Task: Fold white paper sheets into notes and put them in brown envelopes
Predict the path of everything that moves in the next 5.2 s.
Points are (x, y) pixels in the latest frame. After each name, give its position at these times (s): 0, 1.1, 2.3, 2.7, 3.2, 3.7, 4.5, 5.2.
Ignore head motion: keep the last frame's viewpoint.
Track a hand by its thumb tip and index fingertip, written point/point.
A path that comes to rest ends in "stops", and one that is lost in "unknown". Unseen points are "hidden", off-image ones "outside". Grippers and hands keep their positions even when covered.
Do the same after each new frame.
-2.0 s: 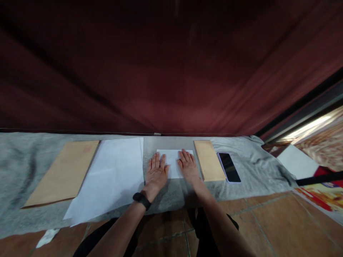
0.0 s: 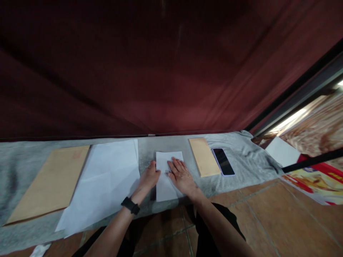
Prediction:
left hand: (157, 170)/(158, 164) (175, 180)/(175, 168) (174, 197)/(168, 181) (183, 168)/(178, 158) (167, 170)/(161, 159) (172, 198)/(171, 182) (163, 198)/(170, 188) (164, 199)/(166, 195)
right hand: (168, 174)/(168, 163) (177, 163)/(177, 154) (175, 187)/(177, 171) (175, 186)/(176, 172) (176, 185)/(178, 171) (183, 184)/(184, 170) (182, 198)/(179, 183) (187, 193)/(182, 191)

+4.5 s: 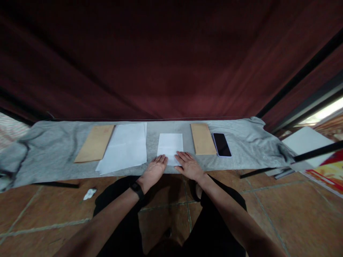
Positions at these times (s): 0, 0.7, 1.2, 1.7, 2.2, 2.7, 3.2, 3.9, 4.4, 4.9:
left hand: (161, 165)/(168, 160) (161, 164)/(163, 163) (159, 155)/(159, 159) (159, 149)/(158, 155) (160, 147)/(159, 151) (160, 146)/(159, 149) (159, 146)/(159, 149) (159, 144)/(158, 145) stops
right hand: (176, 168)/(175, 157) (181, 164)/(177, 162) (181, 152)/(181, 156) (181, 148)/(181, 152) (181, 146)/(183, 150) (180, 145)/(183, 147) (180, 144)/(184, 147) (180, 142)/(184, 143) (170, 143)/(172, 140) (166, 150)/(166, 142)

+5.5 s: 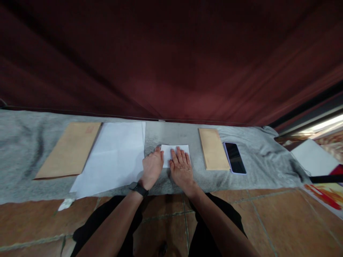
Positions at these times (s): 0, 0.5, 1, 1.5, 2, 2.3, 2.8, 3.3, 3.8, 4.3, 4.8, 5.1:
left hand: (161, 152)/(158, 150) (177, 160)/(177, 152) (178, 162)/(172, 149) (170, 160)/(164, 149) (165, 162)/(167, 149) (169, 161)/(165, 149) (163, 160)/(159, 147) (176, 167)/(171, 154) (181, 170)/(177, 156) (183, 168)/(179, 156) (180, 160)/(179, 156) (164, 144)/(172, 146)
right hand: (171, 162)/(172, 151) (173, 165)/(174, 152) (178, 163)/(179, 151) (184, 162)/(189, 151) (166, 160)/(167, 149) (176, 158)/(179, 147) (183, 159)/(188, 148) (190, 157)/(191, 149) (191, 153)/(188, 156) (193, 156)/(192, 159) (191, 148)/(182, 153) (191, 147)/(184, 149)

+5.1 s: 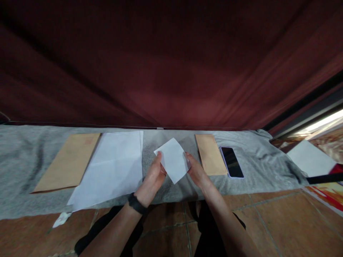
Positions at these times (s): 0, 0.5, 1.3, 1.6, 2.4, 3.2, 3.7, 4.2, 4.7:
folded white paper sheet: (173, 160) (177, 169) (173, 167) stops
left hand: (161, 152)/(169, 153) (166, 166)/(166, 165) (158, 166)/(160, 167) (162, 166)/(161, 160) (174, 170)/(169, 158) (176, 174)/(175, 160) (186, 189)/(187, 180) (185, 194)/(186, 180) (172, 178)/(170, 163)
right hand: (187, 153)/(181, 155) (184, 158)/(181, 157) (169, 171)/(169, 158) (172, 170)/(171, 158) (177, 170)/(181, 158) (187, 172)/(189, 161) (180, 171)/(178, 161) (178, 168)/(178, 157) (177, 173)/(178, 161)

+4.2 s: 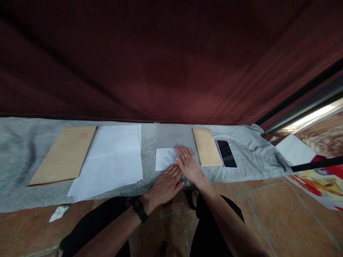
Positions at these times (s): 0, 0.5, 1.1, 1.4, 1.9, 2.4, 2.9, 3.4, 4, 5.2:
left hand: (183, 183)/(184, 170) (170, 169)/(168, 156) (164, 161)/(160, 149) (173, 167)/(175, 155) (172, 161)/(171, 150) (167, 159)/(164, 148) (167, 159)/(165, 148) (163, 161)/(158, 150) (173, 180)/(170, 164) (166, 156)/(165, 148)
right hand: (176, 160)/(176, 150) (175, 165)/(176, 153) (180, 162)/(181, 151) (175, 165)/(175, 154) (177, 160)/(177, 150) (181, 159)/(183, 149) (170, 174)/(170, 161) (182, 173)/(182, 162) (172, 163)/(173, 152) (181, 154)/(182, 148)

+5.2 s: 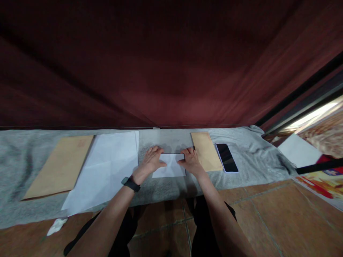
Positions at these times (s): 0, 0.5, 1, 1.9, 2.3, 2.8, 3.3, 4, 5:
folded white paper sheet: (169, 165) (169, 146) (169, 167) stops
left hand: (164, 163)/(163, 154) (159, 151)/(161, 151) (159, 177)/(168, 174) (175, 173)/(169, 158) (172, 176)/(162, 160) (171, 179)/(161, 162) (183, 190)/(178, 169) (175, 181)/(176, 167) (165, 173)/(163, 159)
right hand: (180, 160)/(181, 154) (185, 151)/(180, 151) (187, 176)/(178, 174) (174, 172)/(174, 159) (177, 170)/(180, 158) (179, 170)/(181, 157) (181, 169)/(181, 158) (171, 174)/(172, 160) (177, 171)/(180, 158)

